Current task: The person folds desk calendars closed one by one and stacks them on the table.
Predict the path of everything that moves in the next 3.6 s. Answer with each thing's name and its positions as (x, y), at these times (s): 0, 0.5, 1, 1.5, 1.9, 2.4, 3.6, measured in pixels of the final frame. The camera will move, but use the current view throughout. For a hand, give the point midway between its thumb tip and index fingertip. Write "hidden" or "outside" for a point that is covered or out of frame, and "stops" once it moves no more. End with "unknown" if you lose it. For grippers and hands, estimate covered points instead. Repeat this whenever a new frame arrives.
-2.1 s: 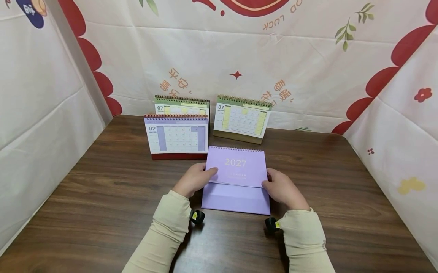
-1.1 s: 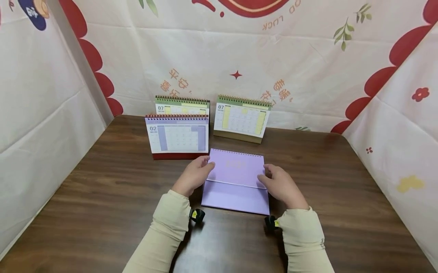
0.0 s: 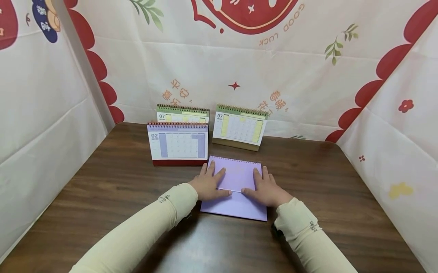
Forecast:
purple desk calendar: (234, 187) (234, 187) (233, 188) (234, 187) (234, 187) (234, 188) (261, 184)
right hand: (256, 179) (253, 180) (251, 182) (252, 182) (260, 175) (265, 185) (294, 177)

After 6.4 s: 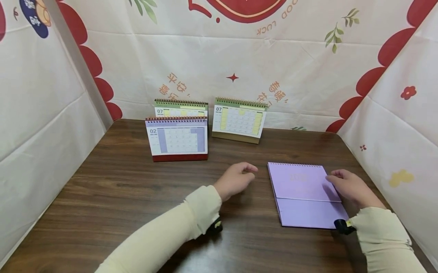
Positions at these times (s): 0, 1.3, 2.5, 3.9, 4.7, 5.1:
red desk calendar: (178, 139) (178, 139) (184, 144) stops
left hand: (261, 174) (150, 121) (167, 130) (176, 130) stops

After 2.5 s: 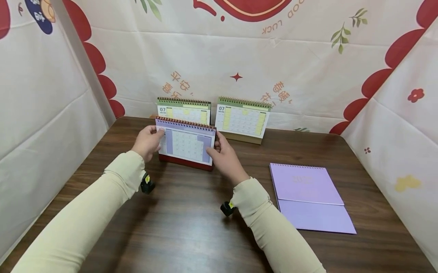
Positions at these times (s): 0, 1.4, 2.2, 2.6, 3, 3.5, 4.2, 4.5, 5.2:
left hand: (169, 129) (178, 129) stops
right hand: (219, 138) (221, 146) (217, 149) (215, 151) (213, 154) (213, 153) (220, 151) (221, 150) (221, 146)

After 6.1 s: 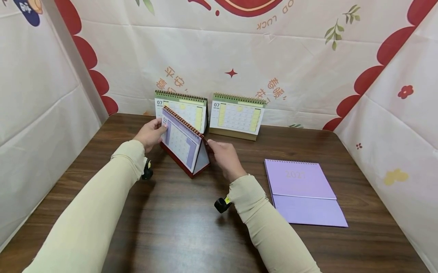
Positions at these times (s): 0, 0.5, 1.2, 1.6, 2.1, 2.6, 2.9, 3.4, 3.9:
left hand: (174, 122) (174, 123) (175, 124) (175, 124) (175, 124) (175, 125) (175, 125) (169, 104) (159, 84)
right hand: (214, 145) (213, 140) (203, 138) (202, 138) (201, 141) (202, 144) (203, 145) (203, 146) (202, 142)

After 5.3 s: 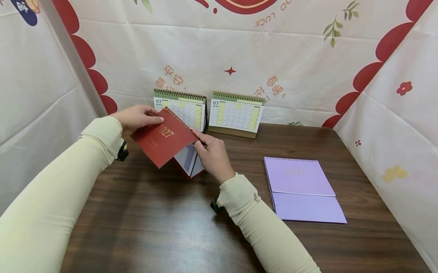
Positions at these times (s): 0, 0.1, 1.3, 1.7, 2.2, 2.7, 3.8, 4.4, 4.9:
right hand: (200, 134) (199, 134) (199, 138) (200, 139) (202, 139) (204, 138) (202, 138) (204, 137) (201, 143)

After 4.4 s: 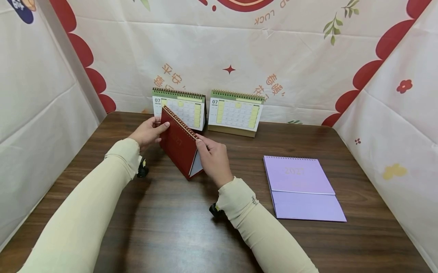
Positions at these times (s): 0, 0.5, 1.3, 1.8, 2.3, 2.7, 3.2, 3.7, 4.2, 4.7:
red desk calendar: (180, 141) (180, 141) (191, 135) (211, 133) (224, 140) (230, 143) (228, 141) (231, 143) (230, 145) (228, 146)
left hand: (176, 122) (175, 122) (177, 116) (187, 121) (199, 129) (203, 132) (202, 129) (204, 130) (203, 134) (202, 134)
right hand: (203, 136) (201, 142) (222, 129) (253, 120) (267, 126) (274, 132) (272, 135) (274, 135) (273, 138) (272, 139)

